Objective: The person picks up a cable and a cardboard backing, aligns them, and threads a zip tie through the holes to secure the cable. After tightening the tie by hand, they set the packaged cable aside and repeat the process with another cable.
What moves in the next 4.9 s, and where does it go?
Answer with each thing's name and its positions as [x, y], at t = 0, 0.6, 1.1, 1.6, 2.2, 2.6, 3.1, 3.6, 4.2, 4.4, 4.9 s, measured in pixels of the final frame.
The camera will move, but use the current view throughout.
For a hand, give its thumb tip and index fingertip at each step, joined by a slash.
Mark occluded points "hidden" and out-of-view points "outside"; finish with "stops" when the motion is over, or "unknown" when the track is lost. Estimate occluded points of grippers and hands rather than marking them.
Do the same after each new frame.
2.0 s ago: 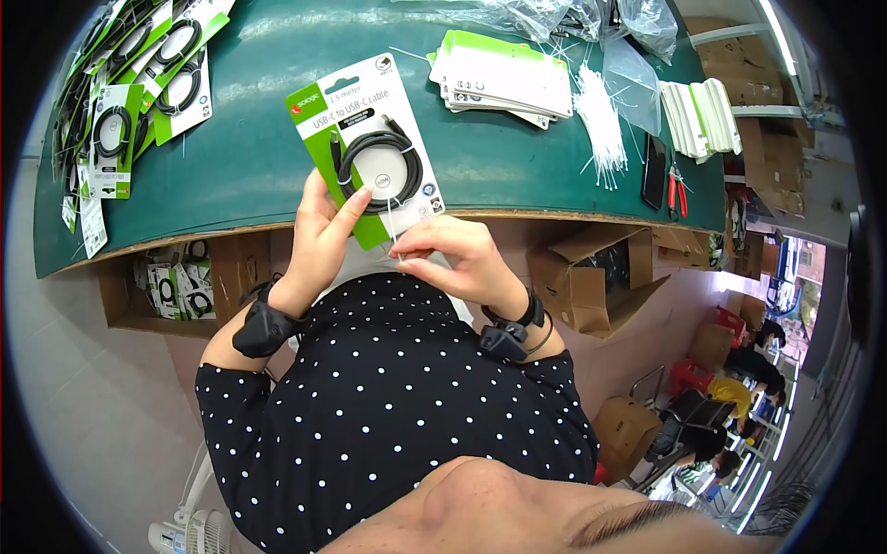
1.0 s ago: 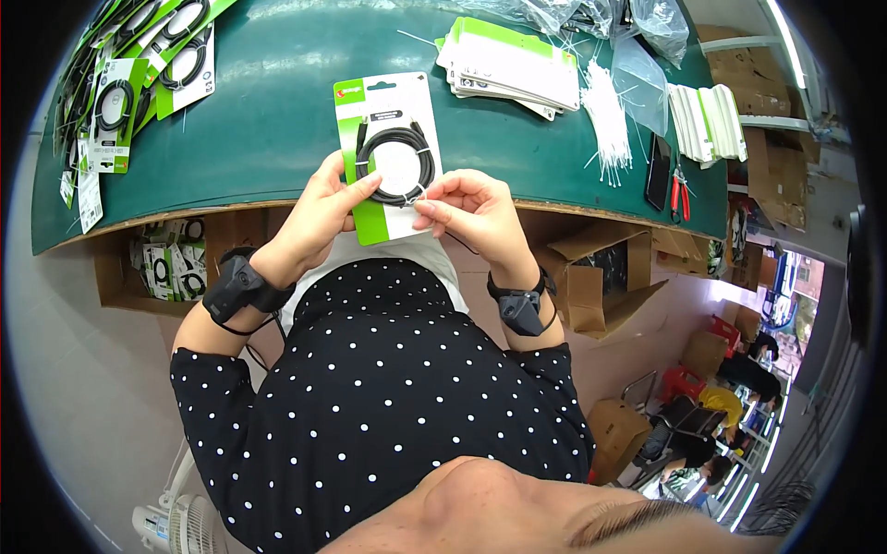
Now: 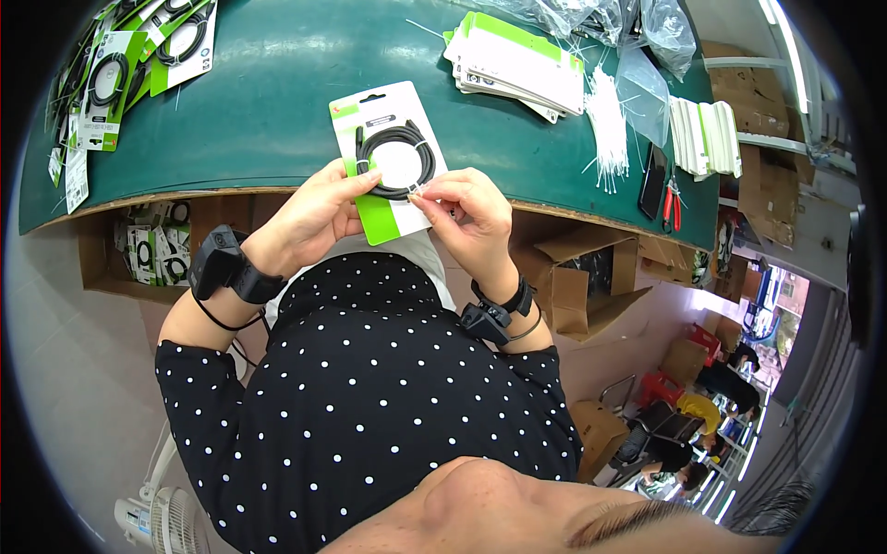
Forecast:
green and white backing card: [391, 162] [390, 158] [393, 159] [390, 157] [402, 140] [397, 148] [368, 138] [362, 140] [372, 138] [377, 141] [386, 149]
coiled black USB cable: [395, 161] [397, 159] [398, 160] [396, 159] [400, 147] [390, 153] [360, 132] [349, 140] [360, 140] [368, 142] [376, 158]
white zip tie: [413, 191] [415, 191] [413, 194] [403, 199] [403, 187] [391, 193] [360, 169] [356, 179] [375, 186] [381, 188] [378, 202]
left hand: [379, 167]/[389, 165] [379, 166]/[386, 156] [379, 167]/[384, 157] [377, 167]/[381, 157] [378, 158]/[386, 145] [370, 157]/[384, 147] [333, 141]/[374, 146] [334, 146]/[377, 148] [337, 142]/[367, 133] [344, 142]/[372, 133] [360, 161]/[381, 144]
right hand: [418, 201]/[426, 194] [418, 202]/[427, 194] [416, 204]/[424, 198] [412, 209]/[417, 202] [422, 205]/[428, 179] [416, 204]/[416, 184] [407, 201]/[411, 193] [410, 209]/[423, 205] [406, 204]/[413, 195] [409, 207]/[415, 199] [420, 210]/[437, 212]

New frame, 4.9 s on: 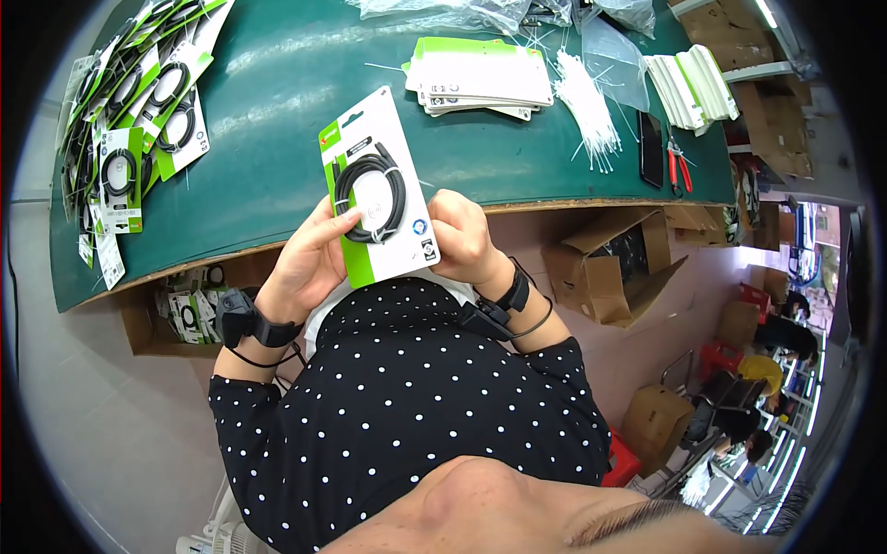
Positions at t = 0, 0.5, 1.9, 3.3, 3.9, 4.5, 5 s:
green and white backing card: [377, 187] [368, 176] [355, 186] [95, 45] stops
coiled black USB cable: [370, 197] [378, 195] [359, 203] [98, 39] stops
white zip tie: [378, 235] [388, 229] [351, 242] hidden hidden hidden hidden
clear plastic bag of cables: [437, 14] [437, 14] [437, 14] outside outside outside [366, 4]
left hand: [351, 204]/[369, 184] [368, 216]/[359, 185] [328, 212]/[321, 175] outside [244, 31]/[240, 38] [409, 9]/outside [314, 47]/[313, 36]
right hand: [419, 235]/[432, 233] [430, 213]/[432, 193] [349, 180]/[344, 156] [538, 33]/[539, 29] outside [475, 71]/[466, 53] [460, 144]/[447, 131]

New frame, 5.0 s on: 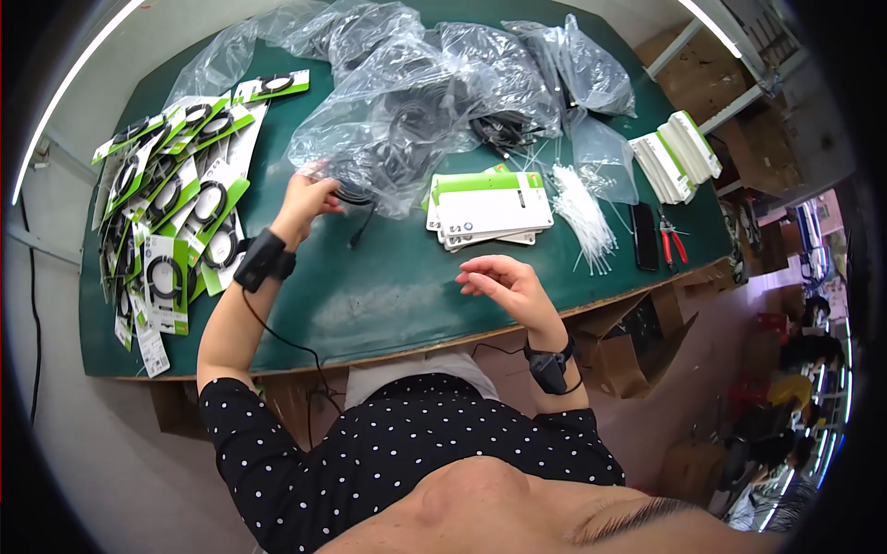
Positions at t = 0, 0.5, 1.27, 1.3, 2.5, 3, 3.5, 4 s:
coiled black USB cable: [353, 190] [334, 266] [390, 329] [390, 330] [409, 334] [401, 294] [369, 299] [417, 369]
left hand: [340, 181]/[337, 169] [318, 284]/[316, 275] [370, 326]/[375, 318] [374, 328]/[379, 321] [393, 354]/[389, 334] [398, 338]/[388, 309] [325, 305]/[361, 282] [370, 388]/[412, 346]
right hand: [475, 280]/[463, 267] [417, 316]/[407, 306] [429, 319]/[421, 305] [428, 319]/[420, 306] [443, 320]/[433, 305] [429, 309]/[423, 296] [426, 317]/[419, 306] [440, 331]/[419, 317]

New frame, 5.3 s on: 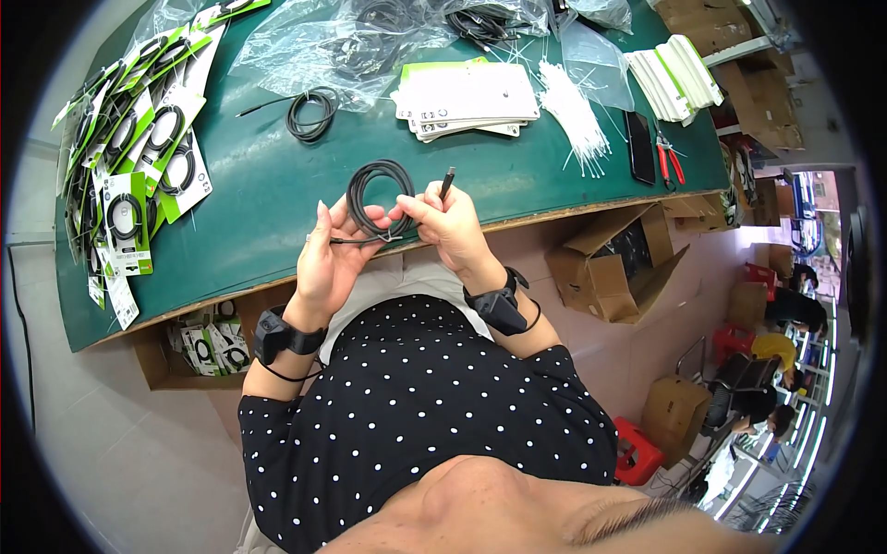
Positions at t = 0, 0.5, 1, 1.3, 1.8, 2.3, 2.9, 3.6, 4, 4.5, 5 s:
coiled black USB cable: [381, 199] [402, 189] [402, 225] [392, 248] [386, 250] [398, 260] [375, 242] [384, 253] [384, 258] [373, 244] [367, 239]
left hand: [317, 204]/[364, 188] [298, 205]/[352, 176] [284, 208]/[339, 183] [304, 213]/[354, 188] [380, 239]/[380, 206] [382, 248]/[391, 225] [347, 213]/[369, 199] [380, 241]/[378, 201] [376, 249]/[386, 216] [341, 221]/[366, 203] [339, 217]/[357, 201]
right hand: [406, 201]/[436, 207] [430, 193]/[451, 208] [427, 221]/[423, 232] [407, 240]/[402, 245] [397, 230]/[394, 201] [406, 227]/[405, 213] [389, 207]/[399, 248] [388, 219]/[410, 252] [379, 225]/[390, 253] [379, 214]/[366, 235] [374, 219]/[384, 248]

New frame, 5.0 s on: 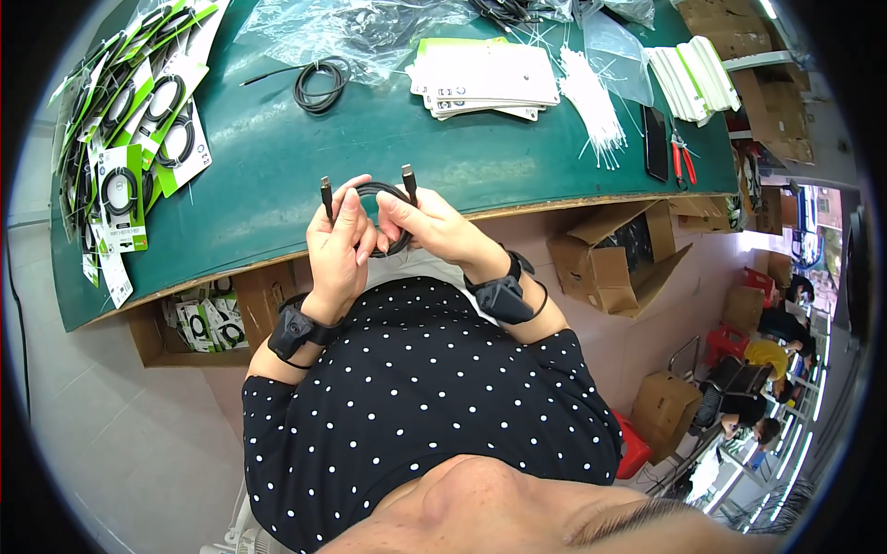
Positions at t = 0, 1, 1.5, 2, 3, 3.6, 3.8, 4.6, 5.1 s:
coiled black USB cable: [376, 219] [385, 221] [396, 228] [399, 221] [545, 203] [553, 192] [583, 181] [479, 154] [398, 251]
green and white backing card: [489, 75] [489, 75] [489, 75] [489, 75] [503, 73] [497, 80] [493, 80] [434, 262] [441, 302]
left hand: [346, 194]/[366, 178] [360, 192]/[384, 178] [365, 193]/[390, 190] [379, 175]/[402, 181] [491, 103]/[503, 69] [474, 104]/[490, 82] [435, 113]/[444, 86] [376, 275]/[379, 260] [396, 293]/[397, 287]
right hand: [385, 197]/[393, 228] [390, 196]/[407, 227] [402, 185]/[421, 217] [416, 212]/[415, 219] [574, 213]/[560, 224] [577, 201]/[564, 210] [606, 197]/[591, 206] [493, 167]/[489, 175] [409, 255]/[407, 260]

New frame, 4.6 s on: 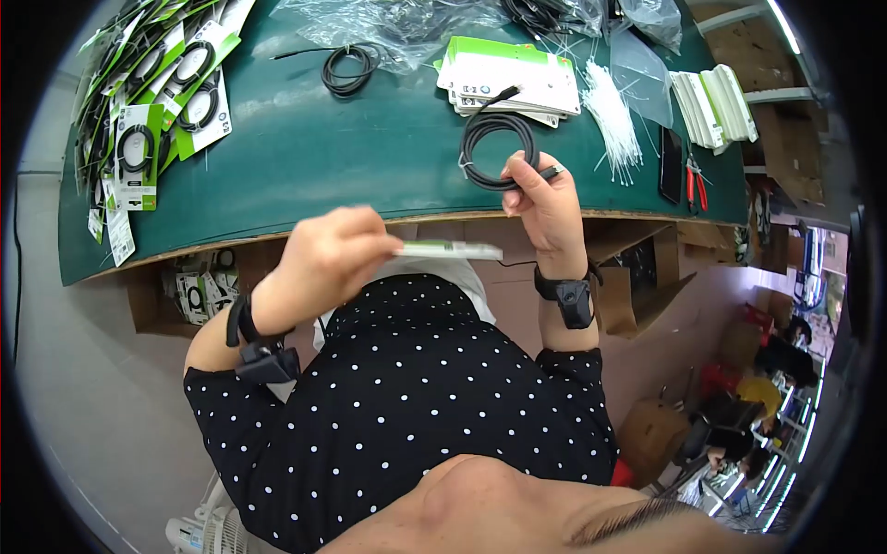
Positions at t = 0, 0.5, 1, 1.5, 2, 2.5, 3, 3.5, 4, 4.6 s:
coiled black USB cable: [499, 150] [407, 237] [412, 277] [404, 278] [394, 282] [418, 274] [428, 271] [429, 266] [431, 266] hidden
green and white backing card: [443, 249] [445, 292] [436, 309] [435, 290] [435, 291] [439, 289] [448, 286] [445, 282] [446, 281] [439, 266]
white zip tie: hidden hidden hidden hidden hidden hidden hidden hidden [611, 134] [544, 205]
left hand: [384, 257]/[389, 243] [400, 279]/[402, 273] [390, 305]/[391, 296] [398, 293]/[400, 273] [400, 297]/[404, 275] [399, 297]/[405, 280] [407, 292]/[413, 275] [404, 286]/[410, 269] [403, 287]/[410, 268] [395, 276]/[399, 257]
right hand: [511, 163]/[507, 171] [418, 242]/[416, 248] [430, 281]/[425, 258] [422, 283]/[420, 272] [417, 278]/[415, 275] [530, 194]/[527, 187] [603, 137]/[608, 136] [605, 140]/[606, 141] [604, 131]/[607, 132] [553, 199]/[556, 199]

